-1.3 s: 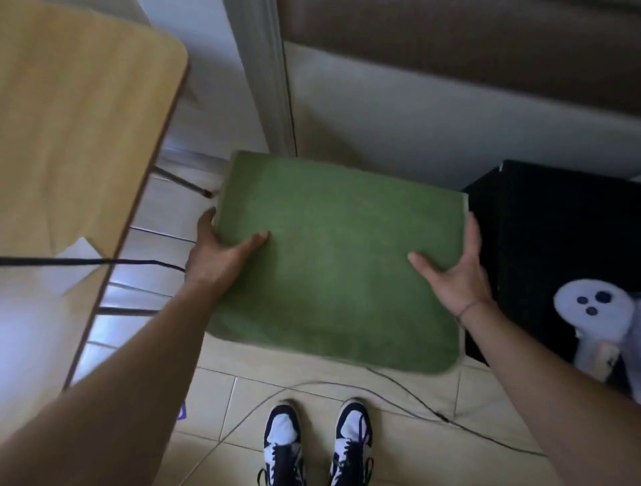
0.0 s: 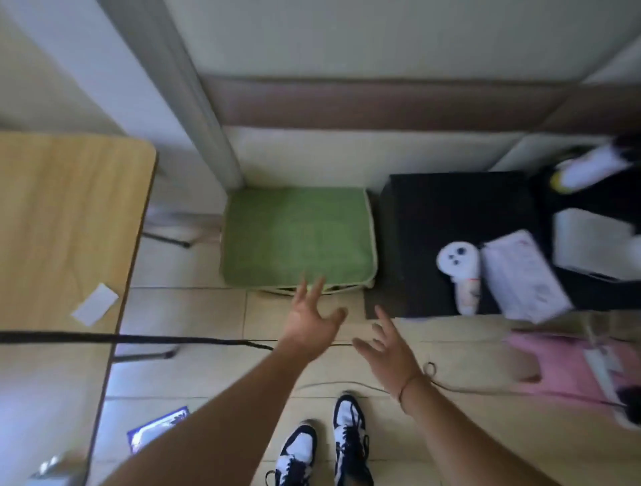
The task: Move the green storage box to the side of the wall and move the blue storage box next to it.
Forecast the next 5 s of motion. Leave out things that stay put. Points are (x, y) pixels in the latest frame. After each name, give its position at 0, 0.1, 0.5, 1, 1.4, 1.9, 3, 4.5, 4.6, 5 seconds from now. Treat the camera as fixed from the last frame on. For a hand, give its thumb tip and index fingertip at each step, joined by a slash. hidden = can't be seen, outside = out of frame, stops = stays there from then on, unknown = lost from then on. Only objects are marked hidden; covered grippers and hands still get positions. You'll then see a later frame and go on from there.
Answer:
left hand: (346, 307)/(321, 273) (427, 372)/(393, 303) unknown
right hand: (350, 341)/(374, 308) (411, 386)/(449, 350) unknown

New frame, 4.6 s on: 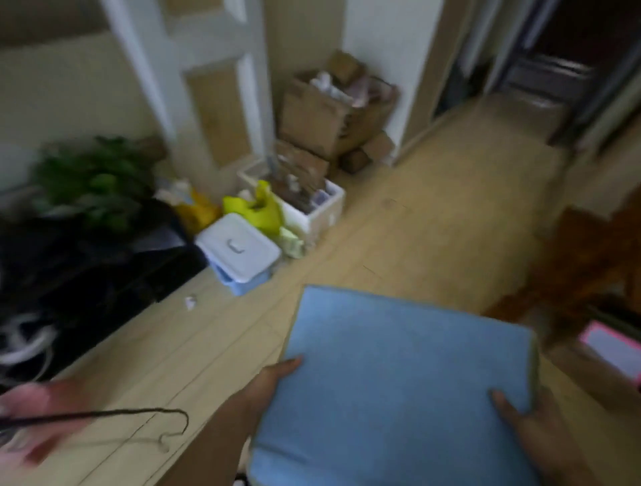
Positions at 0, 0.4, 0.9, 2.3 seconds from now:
blue fabric storage box: (399, 393) (71, 430) outside outside
left hand: (308, 368)/(322, 379) outside unknown
right hand: (540, 392)/(541, 400) (135, 348)/(169, 318) outside outside

